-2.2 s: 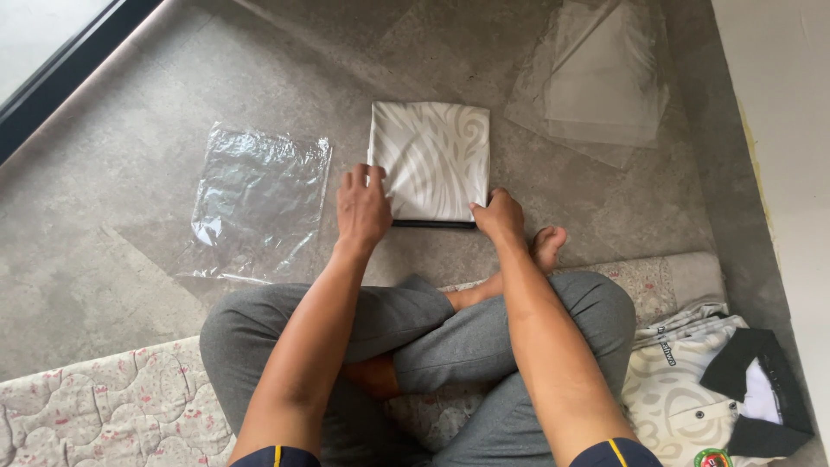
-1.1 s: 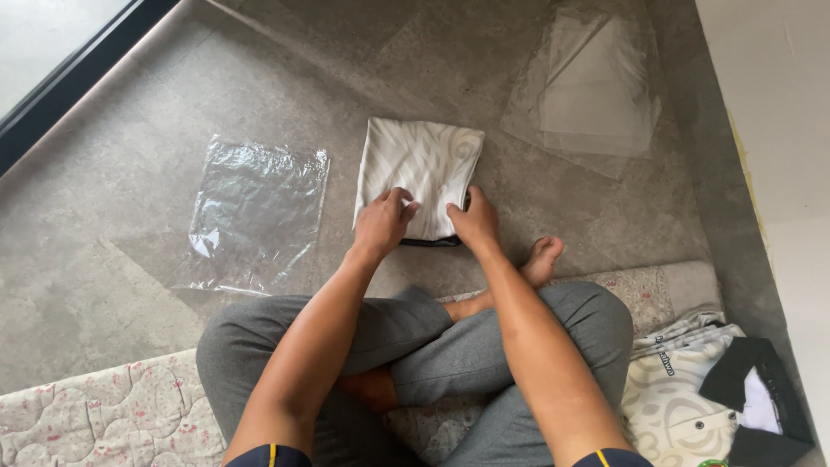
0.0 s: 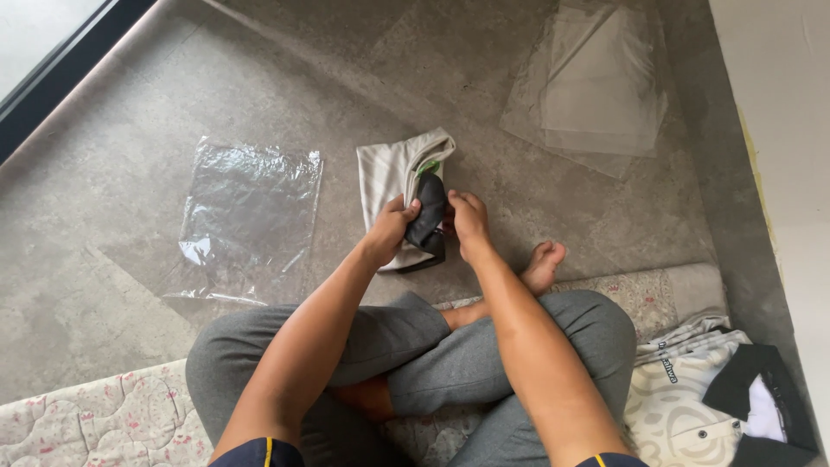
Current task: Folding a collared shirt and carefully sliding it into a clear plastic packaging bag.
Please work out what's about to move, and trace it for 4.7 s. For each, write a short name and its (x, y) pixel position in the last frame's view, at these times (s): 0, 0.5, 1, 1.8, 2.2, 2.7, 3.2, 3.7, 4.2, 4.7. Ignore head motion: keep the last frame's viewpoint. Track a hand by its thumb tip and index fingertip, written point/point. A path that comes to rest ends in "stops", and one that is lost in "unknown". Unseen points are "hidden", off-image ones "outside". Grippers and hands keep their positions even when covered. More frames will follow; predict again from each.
folded white polo shirt with black collar: (409, 197) (424, 205) (417, 196) (408, 185) (421, 179) (410, 204) (413, 207) (410, 197) stops
left hand: (420, 200)/(426, 201) (422, 197)/(431, 204) (409, 183)/(416, 189) (393, 174)/(397, 184) (374, 172)/(381, 165) (371, 221)/(352, 222) (368, 196)/(352, 197) (352, 184)/(344, 182) (359, 191)/(350, 197) (382, 204)/(362, 201)
right hand: (452, 197)/(443, 201) (449, 209)/(443, 209) (519, 242)/(506, 245) (438, 214)/(429, 228) (471, 163)/(470, 158) (446, 205)/(472, 201) (454, 181)/(455, 180) (465, 171)/(481, 155) (458, 185)/(475, 184) (446, 198)/(466, 177)

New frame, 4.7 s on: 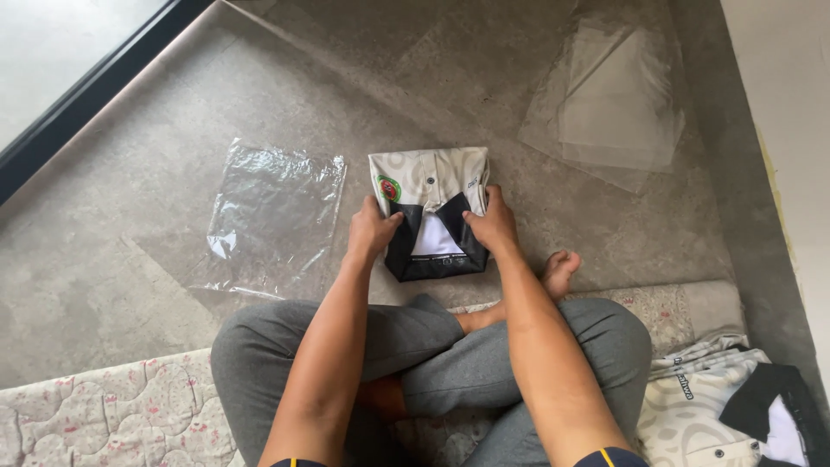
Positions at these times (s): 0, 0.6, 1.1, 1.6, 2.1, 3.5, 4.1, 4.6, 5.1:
folded white polo shirt with black collar: (432, 211) (429, 211) (435, 214) (435, 225) (440, 231) (427, 227) (424, 235) (432, 225) (431, 225)
clear plastic packaging bag: (275, 222) (275, 222) (275, 222) (275, 222) (265, 222) (365, 166) (364, 160) (358, 158) (356, 151)
left hand: (400, 215)/(380, 211) (429, 205)/(415, 203) (429, 204)/(428, 205) (428, 209)/(429, 224) (376, 212)/(344, 184) (372, 204)/(375, 199) (361, 186)/(370, 184) (362, 198)/(359, 166) (382, 193)/(376, 186)
right hand: (464, 211)/(484, 192) (434, 214)/(440, 192) (430, 218)/(438, 193) (434, 228)/(442, 204) (444, 228)/(448, 206) (440, 241)/(429, 218) (436, 247)/(424, 230) (439, 233)/(435, 214) (435, 232)/(434, 211)

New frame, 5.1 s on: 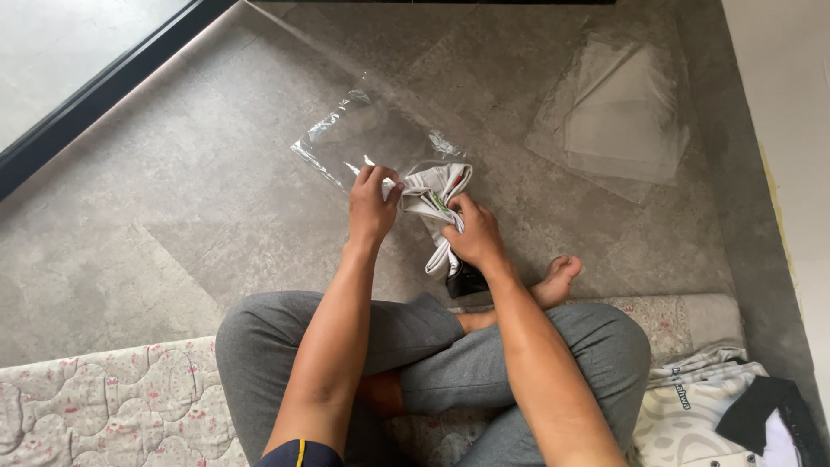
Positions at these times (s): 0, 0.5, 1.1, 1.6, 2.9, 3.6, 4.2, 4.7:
clear plastic packaging bag: (377, 148) (400, 132) (420, 130) (420, 120) (425, 149) (445, 151) (437, 140) (445, 148)
left hand: (399, 190)/(394, 182) (415, 196)/(410, 187) (425, 194)/(426, 193) (437, 211)/(434, 196) (410, 166)/(401, 167) (424, 189)/(380, 162) (458, 204)/(459, 205) (447, 198)/(432, 165)
right hand: (448, 229)/(448, 210) (452, 222)/(455, 203) (450, 224)/(452, 202) (449, 221)/(454, 203) (446, 211)/(452, 194) (453, 211)/(460, 195) (448, 211)/(452, 194) (449, 209)/(459, 191)

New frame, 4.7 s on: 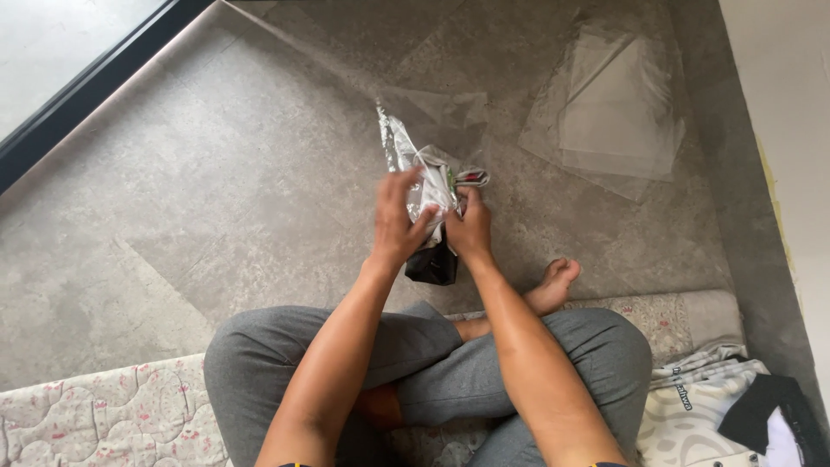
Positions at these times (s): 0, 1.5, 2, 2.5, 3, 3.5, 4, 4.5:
folded white polo shirt with black collar: (437, 217) (438, 209) (441, 212) (448, 208) (455, 213) stops
clear plastic packaging bag: (434, 156) (446, 190) (450, 198) (462, 199) (465, 208) stops
left hand: (438, 206)/(423, 171) (381, 173)/(415, 183) (397, 184)/(414, 195) (416, 178)/(433, 196) (427, 199)/(420, 200) (431, 194)/(421, 203) stops
right hand: (442, 212)/(452, 193) (456, 203)/(455, 189) (455, 203)/(461, 190) (463, 202)/(469, 184) (462, 206)/(468, 186) (452, 198)/(477, 176) (457, 221)/(468, 182) (461, 216)/(470, 180)

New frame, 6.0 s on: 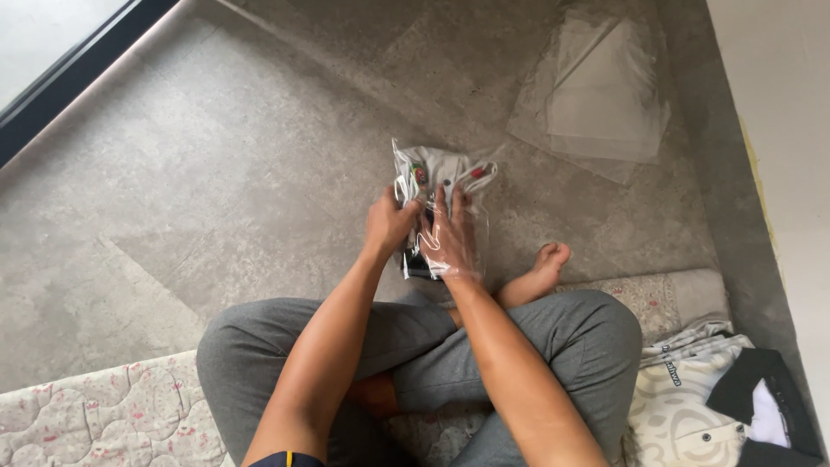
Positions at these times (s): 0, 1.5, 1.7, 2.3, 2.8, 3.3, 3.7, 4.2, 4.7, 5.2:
folded white polo shirt with black collar: (440, 210) (437, 212) (437, 213) (439, 215) (439, 213) (441, 210) (443, 213) (442, 215) (409, 191) (397, 181)
clear plastic packaging bag: (445, 210) (440, 211) (440, 213) (441, 215) (442, 213) (443, 210) (444, 212) (445, 214) (409, 191) (396, 179)
left hand: (419, 205)/(400, 198) (408, 194)/(383, 196) (408, 192)/(383, 195) (406, 197)/(380, 198) (411, 206)/(384, 196) (409, 200)/(383, 199) (401, 202)/(385, 200) (405, 210)/(386, 197) (372, 194)/(350, 181) (389, 240)/(391, 243)
right hand: (418, 217)/(441, 189) (401, 266)/(428, 230) (394, 274)/(416, 238) (385, 258)/(401, 223) (384, 251)/(399, 207) (395, 241)/(423, 201) (394, 243)/(423, 207) (383, 259)/(403, 214) (377, 267)/(399, 216) (399, 263)/(413, 215)

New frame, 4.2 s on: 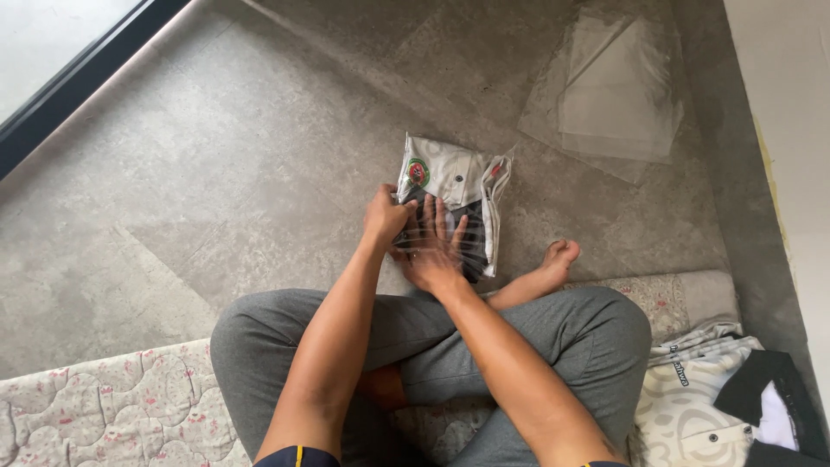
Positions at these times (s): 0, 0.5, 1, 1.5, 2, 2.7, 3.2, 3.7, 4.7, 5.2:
folded white polo shirt with black collar: (450, 208) (418, 183) (407, 174) (407, 181) (392, 195) (395, 188) (402, 182) (405, 171) (403, 170) (394, 168)
clear plastic packaging bag: (453, 208) (418, 183) (406, 171) (406, 179) (392, 192) (395, 184) (403, 177) (407, 167) (403, 161) (394, 166)
left hand: (414, 203)/(395, 191) (381, 186)/(361, 173) (398, 231)/(399, 234) (432, 260)/(432, 219) (420, 267)/(392, 218) (441, 215)/(442, 179) (444, 202)/(449, 169) (454, 179)/(452, 157) (451, 140)/(451, 118) (429, 163)/(429, 136)
right hand: (392, 249)/(412, 206) (386, 257)/(408, 208) (407, 254)/(422, 207) (454, 238)/(444, 228) (438, 231)/(450, 210) (453, 226)/(459, 218) (445, 221)/(449, 217) (446, 223)/(451, 215) (447, 213)/(451, 203) (447, 212)/(454, 199)

